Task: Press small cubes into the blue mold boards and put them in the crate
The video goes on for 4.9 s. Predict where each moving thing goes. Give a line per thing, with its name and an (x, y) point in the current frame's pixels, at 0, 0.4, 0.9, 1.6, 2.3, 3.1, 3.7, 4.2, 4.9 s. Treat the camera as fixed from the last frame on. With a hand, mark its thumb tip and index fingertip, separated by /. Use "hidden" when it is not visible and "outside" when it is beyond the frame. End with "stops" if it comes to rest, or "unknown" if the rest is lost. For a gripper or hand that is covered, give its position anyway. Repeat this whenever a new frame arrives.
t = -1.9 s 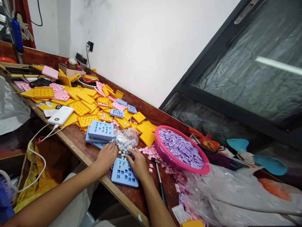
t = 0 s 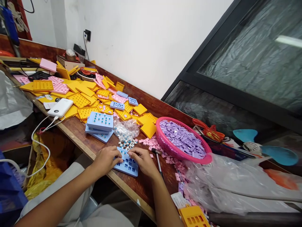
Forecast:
blue mold board: (126, 162) (127, 163) (126, 161) (123, 160) (121, 158) (121, 159) (125, 159) stops
left hand: (123, 160)/(121, 160) (121, 159)/(121, 160) (122, 164)/(120, 162) (119, 147)/(121, 147) (117, 143)/(120, 143) (114, 149)/(119, 148) (118, 160)/(122, 156) (122, 164)/(122, 163) (120, 160)/(120, 160)
right hand: (130, 153)/(128, 154) (129, 160)/(128, 157) (125, 161)/(122, 159) (124, 160)/(122, 159) (121, 165)/(119, 159) (126, 143)/(124, 143) (128, 161)/(125, 158) (128, 159)/(126, 157) (128, 157)/(126, 157)

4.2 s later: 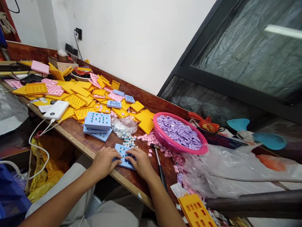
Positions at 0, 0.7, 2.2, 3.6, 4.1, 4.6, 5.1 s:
left hand: (122, 161)/(121, 160) (120, 157)/(120, 158) (123, 142)/(124, 142) (127, 145)/(128, 146) (129, 161)/(131, 162) (131, 157)/(130, 157) (128, 154)/(129, 156)
right hand: (127, 156)/(125, 154) (127, 154)/(126, 154) (126, 140)/(126, 141) (137, 153)/(133, 153) (136, 158)/(134, 157) (134, 156)/(131, 155) (133, 157)/(131, 157)

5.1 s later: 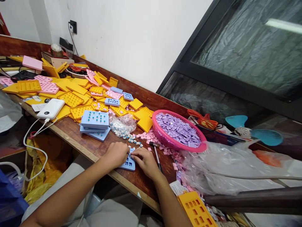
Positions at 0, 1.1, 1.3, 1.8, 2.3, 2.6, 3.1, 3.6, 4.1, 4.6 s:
left hand: (126, 154)/(127, 155) (127, 159)/(126, 159) (134, 169)/(129, 167) (125, 145)/(128, 146) (126, 144)/(128, 146) (128, 159)/(127, 159) (123, 163)/(125, 164) (125, 163)/(125, 165) (124, 163)/(125, 163) (125, 163)/(123, 161)
right hand: (132, 156)/(130, 157) (143, 149)/(142, 148) (142, 154)/(141, 151) (146, 147)/(143, 150) (142, 152)/(139, 148) (133, 159)/(137, 159) (130, 164)/(130, 160) (127, 162)/(127, 161) stops

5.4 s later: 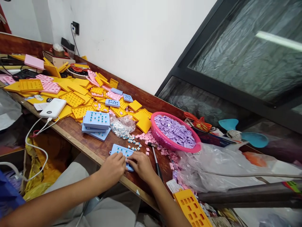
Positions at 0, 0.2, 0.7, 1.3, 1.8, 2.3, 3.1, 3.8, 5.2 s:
left hand: (125, 168)/(123, 165) (126, 175)/(126, 167) (123, 174)/(124, 166) (128, 160)/(125, 159) (134, 146)/(134, 145) (131, 146)/(131, 145) (131, 165)/(125, 161) (126, 158)/(124, 157) (125, 168)/(127, 159)
right hand: (127, 160)/(127, 161) (128, 163)/(126, 160) (132, 157)/(129, 157) (139, 148)/(137, 144) (141, 148)/(143, 148) (131, 164)/(133, 161) (132, 161)/(130, 163) (130, 158)/(130, 160) (128, 158)/(132, 152)

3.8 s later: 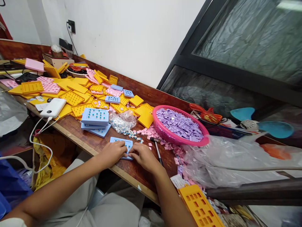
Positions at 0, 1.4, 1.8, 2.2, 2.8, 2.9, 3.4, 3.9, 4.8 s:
blue mold board: (121, 148) (121, 148) (121, 149) (118, 147) (97, 112) (98, 112) (97, 113) (95, 110) (100, 112)
left hand: (126, 154)/(124, 153) (124, 164)/(127, 155) (120, 159)/(123, 139) (118, 159)/(119, 138) (96, 122)/(99, 108) (96, 123)/(99, 108) (92, 113)/(97, 109) (94, 112)/(90, 103) (90, 125)/(90, 106)
right hand: (130, 154)/(130, 155) (128, 153)/(132, 147) (137, 143)/(140, 144) (136, 144)/(136, 144) (135, 145)/(135, 146) (135, 145)/(135, 146) (121, 130)/(122, 125) (102, 112)/(103, 110) (110, 111)/(110, 114)

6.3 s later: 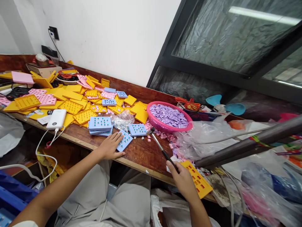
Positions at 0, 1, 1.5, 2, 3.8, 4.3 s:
blue mold board: (137, 130) (137, 130) (137, 130) (137, 129) (101, 116) (103, 118)
blue mold board: (123, 140) (124, 140) (99, 118) (101, 119) (101, 122) (103, 124)
hammer with black handle: (163, 151) (162, 157) (165, 155) (165, 161) stops
left hand: (124, 153)/(125, 136) (122, 151)/(125, 135) (86, 123)/(95, 112) (96, 126)/(105, 114) (94, 118)/(90, 116) (96, 118)/(99, 119)
right hand: (168, 162)/(167, 168) (168, 170)/(167, 171) (166, 161)/(168, 159) (145, 127)/(148, 130) unknown

